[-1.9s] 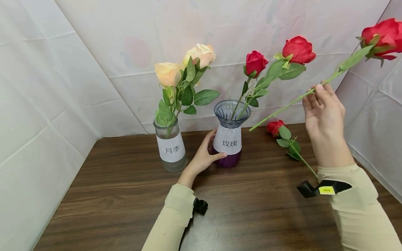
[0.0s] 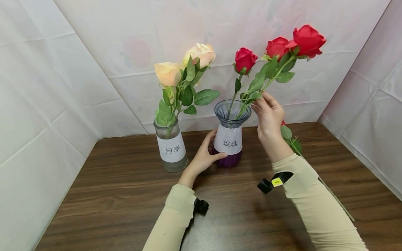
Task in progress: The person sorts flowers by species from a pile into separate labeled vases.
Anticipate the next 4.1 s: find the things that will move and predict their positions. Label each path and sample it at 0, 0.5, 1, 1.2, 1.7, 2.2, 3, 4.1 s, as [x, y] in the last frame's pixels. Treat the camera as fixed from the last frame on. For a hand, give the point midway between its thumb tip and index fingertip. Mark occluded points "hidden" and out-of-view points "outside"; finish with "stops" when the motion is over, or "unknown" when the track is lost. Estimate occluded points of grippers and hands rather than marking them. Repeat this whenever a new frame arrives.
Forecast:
red rose with long stem: [276, 75] [263, 78] [266, 89] [262, 91] stops
right hand: [253, 93] [245, 99] [252, 100] [256, 104] [273, 114] [293, 126] [316, 147] [310, 165]

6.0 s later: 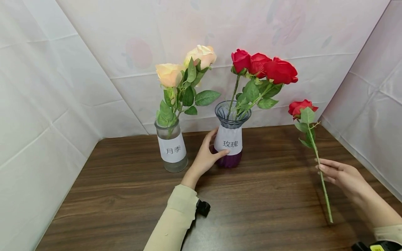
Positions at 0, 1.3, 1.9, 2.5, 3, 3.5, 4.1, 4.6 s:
red rose with long stem: [314, 145] [318, 117] [323, 90] [326, 72] [312, 80] [290, 75] [287, 81] [276, 86]
right hand: [315, 164] [295, 133] [293, 104] [287, 86] [271, 97] [250, 105] [252, 106] unknown

